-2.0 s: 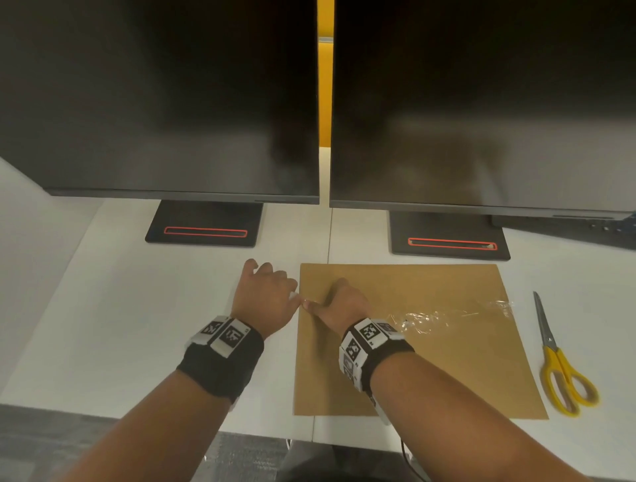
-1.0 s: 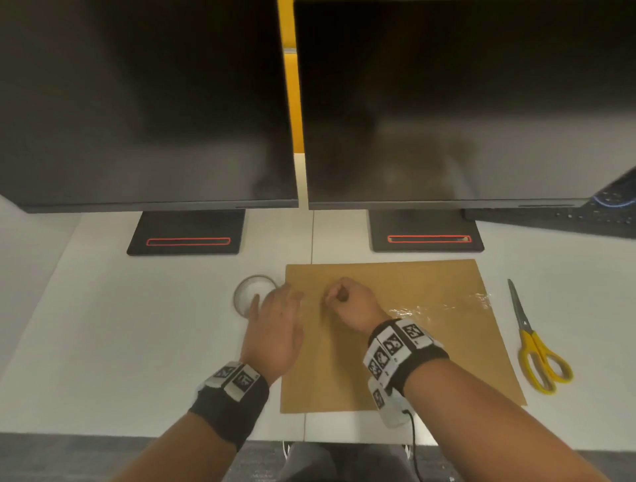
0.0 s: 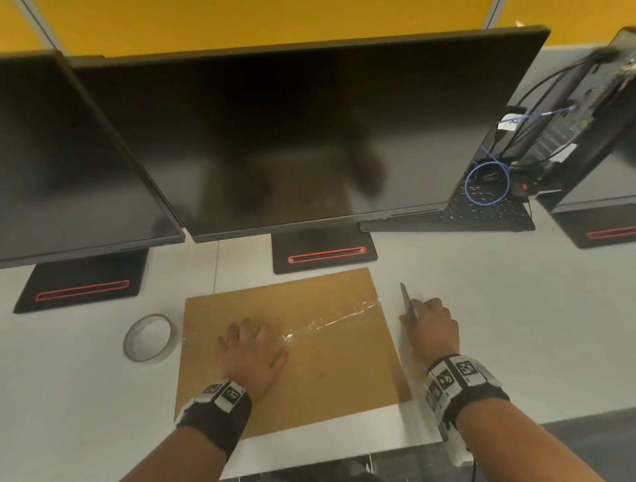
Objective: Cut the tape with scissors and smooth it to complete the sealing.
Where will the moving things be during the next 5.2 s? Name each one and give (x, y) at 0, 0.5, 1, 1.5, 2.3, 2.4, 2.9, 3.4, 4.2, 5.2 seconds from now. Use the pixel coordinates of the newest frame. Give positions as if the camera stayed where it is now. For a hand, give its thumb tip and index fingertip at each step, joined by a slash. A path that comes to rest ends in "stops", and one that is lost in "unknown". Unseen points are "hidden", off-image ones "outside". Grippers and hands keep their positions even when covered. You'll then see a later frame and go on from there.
yellow-handled scissors: (417, 326) (380, 302) (234, 348) (211, 343) (239, 346) (238, 345) (222, 339) (221, 341) (266, 325) (393, 313)
roll of clear tape: (149, 338) (149, 338) (149, 338) (149, 338) (162, 337) (162, 335) (156, 330) (160, 324) (159, 322) (280, 365)
left hand: (285, 349)/(265, 331) (282, 343)/(260, 325) (210, 317)/(220, 330) (173, 313)/(177, 324) (176, 346)/(174, 336) (178, 343)/(177, 331) (195, 363)/(176, 328) (196, 361)/(178, 326) (197, 351)/(178, 319) (337, 393)/(339, 337)
right hand: (407, 314)/(414, 304) (365, 296)/(358, 282) (227, 343)/(212, 325) (223, 355)/(209, 327) (256, 351)/(233, 331) (253, 349)/(229, 328) (236, 336)/(214, 322) (234, 335)/(215, 330) (273, 337)/(264, 314) (402, 329)/(396, 317)

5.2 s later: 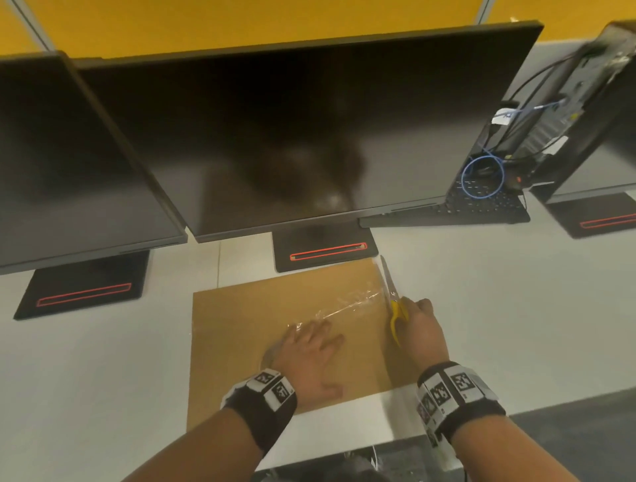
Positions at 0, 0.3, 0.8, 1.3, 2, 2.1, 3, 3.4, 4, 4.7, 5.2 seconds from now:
yellow-handled scissors: (396, 306) (411, 314) (411, 315) (416, 319) stops
roll of clear tape: (286, 362) (282, 367) (282, 367) (282, 367) (282, 367) (282, 367) (282, 367) (282, 367) (282, 367) (225, 352) (141, 377)
left hand: (345, 386)/(344, 332) (351, 357)/(345, 326) (354, 360)/(344, 330) (333, 361)/(316, 314) (324, 342)/(313, 310) (302, 328)/(303, 310) (239, 351)/(235, 320) (241, 350)/(214, 320) (238, 345)/(217, 315) (200, 342)/(207, 337) (109, 378)/(111, 373)
right hand: (405, 321)/(399, 310) (420, 324)/(411, 305) (416, 324)/(410, 303) (321, 350)/(319, 320) (332, 335)/(354, 288) (328, 331)/(322, 302) (278, 346)/(286, 329) (278, 348)/(286, 330) (283, 352)/(285, 330) (265, 342)/(264, 332) (238, 366)/(232, 350)

